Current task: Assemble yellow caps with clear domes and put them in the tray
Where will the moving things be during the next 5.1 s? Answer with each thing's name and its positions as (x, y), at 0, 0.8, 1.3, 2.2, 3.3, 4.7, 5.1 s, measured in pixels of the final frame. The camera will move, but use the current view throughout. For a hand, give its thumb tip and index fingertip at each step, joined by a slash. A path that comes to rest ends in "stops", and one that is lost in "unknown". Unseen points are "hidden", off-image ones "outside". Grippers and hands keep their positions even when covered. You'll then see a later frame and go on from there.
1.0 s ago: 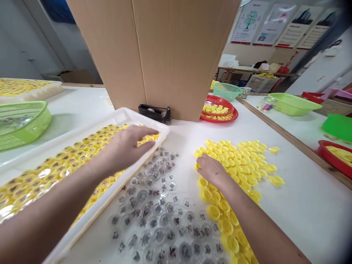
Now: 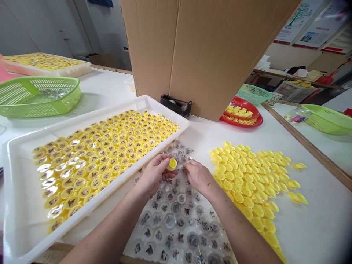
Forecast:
yellow plastic cap: (172, 164) (178, 169) (185, 175) (188, 178) (188, 177) hidden hidden
clear dome with printed picture: (185, 168) (190, 166) (187, 175) (193, 179) (188, 174) hidden hidden
left hand: (170, 158)/(171, 158) (178, 162)/(178, 163) (185, 170)/(188, 165) (191, 179)/(192, 176) (192, 184)/(190, 179) unknown
right hand: (190, 170)/(184, 172) (194, 168)/(192, 169) (192, 178)/(188, 174) (194, 183)/(192, 174) (191, 182)/(191, 178) (222, 169)/(220, 171) (222, 161)/(220, 161)

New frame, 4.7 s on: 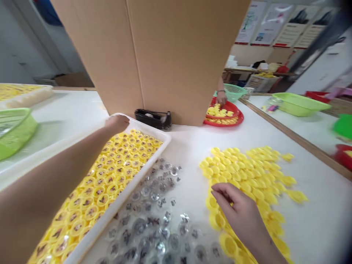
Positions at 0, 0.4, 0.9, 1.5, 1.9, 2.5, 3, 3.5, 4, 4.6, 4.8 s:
yellow plastic cap: hidden (210, 175) (193, 184) (154, 200) (159, 201) (169, 220) (169, 223) (170, 222) (171, 231) stops
clear dome with printed picture: hidden hidden hidden (172, 182) (179, 178) (170, 217) (171, 221) (173, 220) (173, 231) (171, 231) (172, 228)
right hand: (214, 192)/(212, 194) (213, 177)/(211, 176) (199, 184)/(197, 184) (179, 185)/(174, 180) (182, 181)/(181, 185) (171, 211)/(169, 208) (178, 224)/(162, 213) (172, 226)/(169, 217) (177, 232)/(167, 227) (176, 233)/(164, 227) (176, 235)/(167, 224)

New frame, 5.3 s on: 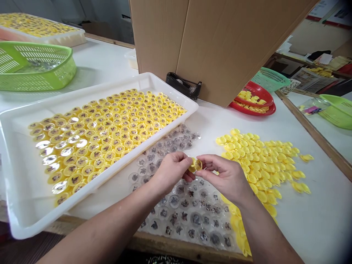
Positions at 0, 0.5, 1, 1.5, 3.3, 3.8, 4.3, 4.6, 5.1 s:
left hand: (192, 160)/(194, 166) (191, 162)/(194, 168) (202, 166)/(199, 169) (198, 171)/(198, 166) unknown
right hand: (197, 171)/(196, 161) (200, 170)/(197, 164) (205, 167)/(200, 163) (203, 171)/(203, 163) unknown

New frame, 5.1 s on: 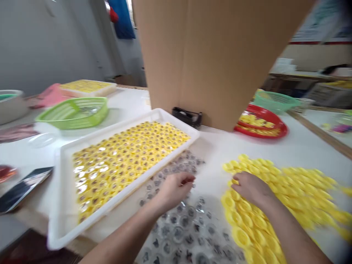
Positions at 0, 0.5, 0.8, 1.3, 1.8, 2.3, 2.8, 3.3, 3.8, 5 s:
yellow plastic cap: (234, 183) (185, 180) (174, 172) (179, 174) (187, 180) (194, 186) (195, 198) (196, 198) (197, 201) (198, 198)
clear dome with printed picture: hidden hidden (189, 169) (194, 176) (197, 180) (198, 184) (199, 197) (199, 198) (201, 201) (202, 199)
left hand: (191, 184)/(197, 182) (183, 170)/(187, 173) (174, 164)/(176, 165) (177, 170)/(180, 169) (185, 174)/(188, 173) (191, 183)/(197, 178) (197, 190)/(200, 195) (198, 190)/(202, 196) (200, 193)/(205, 199) (198, 191)/(205, 195)
right hand: (237, 184)/(239, 188) (186, 181)/(183, 176) (195, 167)/(194, 165) (196, 179)/(194, 176) (200, 186)/(196, 176) (203, 191)/(199, 180) (203, 203)/(192, 185) (205, 204)/(195, 191) stops

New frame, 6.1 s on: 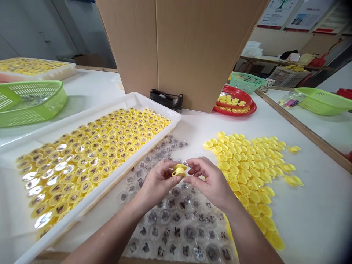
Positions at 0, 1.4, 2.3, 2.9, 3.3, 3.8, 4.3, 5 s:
yellow plastic cap: (179, 171) (139, 100) hidden hidden hidden hidden hidden hidden
clear dome with printed picture: hidden hidden hidden (195, 168) (215, 158) (202, 178) (196, 219) (240, 198)
left hand: (185, 176)/(183, 169) (141, 101)/(139, 100) (138, 97)/(140, 94) (120, 235)/(119, 212) (126, 230)/(121, 204) (144, 237)/(137, 207) (150, 243)/(153, 220) (225, 255)/(230, 241)

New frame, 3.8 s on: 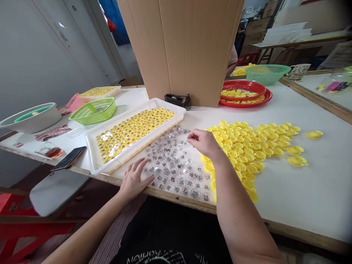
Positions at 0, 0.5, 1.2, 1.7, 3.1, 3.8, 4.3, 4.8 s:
clear dome with printed picture: (187, 141) (186, 173) (204, 146) (221, 139) (187, 141) (180, 147) (182, 150) (181, 146)
yellow plastic cap: hidden hidden hidden (207, 156) (177, 151) (179, 149) (180, 148) (178, 146)
left hand: (152, 175)/(149, 159) (154, 176)/(157, 166) (202, 193)/(208, 187) (203, 172)/(208, 162) (180, 144)/(182, 147) (180, 144)/(180, 146) (180, 143)/(183, 146) (178, 144)/(181, 142)
right hand: (190, 140)/(189, 142) (192, 178)/(192, 175) (206, 144)/(212, 144) (224, 138)/(226, 136) (191, 140)/(189, 138) (181, 145)/(179, 144) (180, 153)/(179, 149) (183, 148)/(178, 142)

